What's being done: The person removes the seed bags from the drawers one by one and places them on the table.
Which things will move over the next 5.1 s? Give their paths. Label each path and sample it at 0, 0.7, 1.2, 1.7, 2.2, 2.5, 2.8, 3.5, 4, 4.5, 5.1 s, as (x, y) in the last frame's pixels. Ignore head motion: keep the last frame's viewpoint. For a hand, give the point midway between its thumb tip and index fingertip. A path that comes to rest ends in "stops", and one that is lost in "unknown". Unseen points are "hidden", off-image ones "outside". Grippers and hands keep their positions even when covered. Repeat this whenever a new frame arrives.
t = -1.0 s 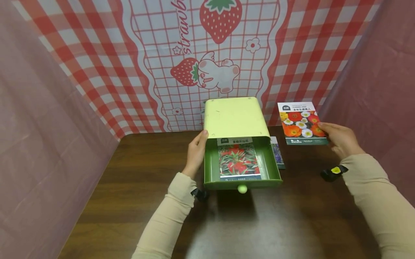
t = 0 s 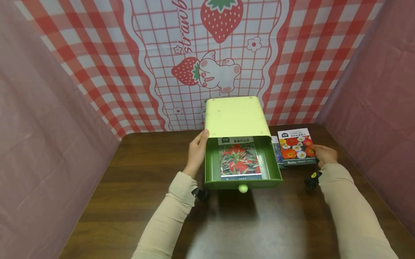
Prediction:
right hand: (315, 145) (312, 150) (309, 156) (308, 157) (307, 149) (299, 136) (287, 128) (257, 145) (243, 156) stops

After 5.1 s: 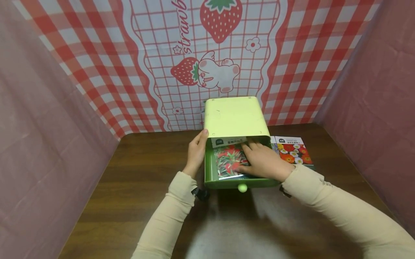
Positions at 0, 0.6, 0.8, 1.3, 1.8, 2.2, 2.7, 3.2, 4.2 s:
seed packet with red flowers and green leaves: (231, 158) (228, 158) (228, 158) (227, 158) (227, 158) (227, 158) (231, 156) (234, 159) (244, 166)
right hand: (243, 156) (243, 154) (244, 152) (245, 147) (246, 153) (244, 158) (247, 153) (249, 156) (261, 160)

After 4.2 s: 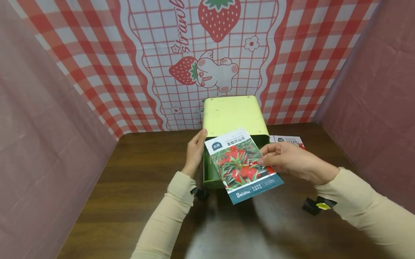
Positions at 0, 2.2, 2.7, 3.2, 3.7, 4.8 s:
seed packet with red flowers and green leaves: (243, 165) (322, 136) (321, 143) (320, 149) (318, 150) (315, 153)
right hand: (260, 160) (340, 140) unknown

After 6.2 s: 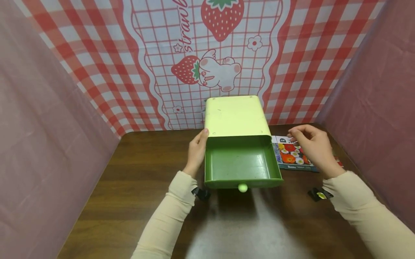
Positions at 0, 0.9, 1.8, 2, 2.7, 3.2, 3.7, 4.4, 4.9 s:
green drawer with round knob: (243, 163) (243, 163) (243, 163) (242, 163) (242, 163) (242, 160) (241, 155) (239, 148) (239, 144)
right hand: (293, 131) (258, 178) (248, 193) (245, 190) (242, 187) (242, 180) (240, 169) (240, 155) (239, 148)

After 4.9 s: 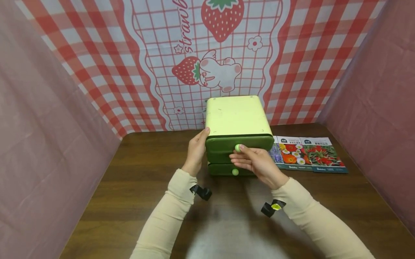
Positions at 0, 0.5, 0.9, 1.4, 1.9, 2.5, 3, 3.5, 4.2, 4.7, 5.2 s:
green drawer with round knob: (228, 158) (228, 158) (228, 158) (228, 158) (228, 158) (237, 156) (237, 157) (238, 162) (240, 168) (241, 172) (241, 173)
right hand: (239, 149) (239, 145) (238, 145) (240, 148) (240, 161) (238, 159) (238, 160) (239, 166) (241, 179) (242, 188) (241, 191)

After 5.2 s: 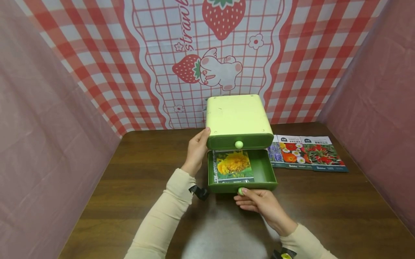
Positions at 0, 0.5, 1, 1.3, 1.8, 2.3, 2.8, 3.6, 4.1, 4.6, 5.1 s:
right hand: (242, 190) (242, 191) (242, 193) (242, 194) (250, 195) (260, 167) (248, 162) (240, 163) stops

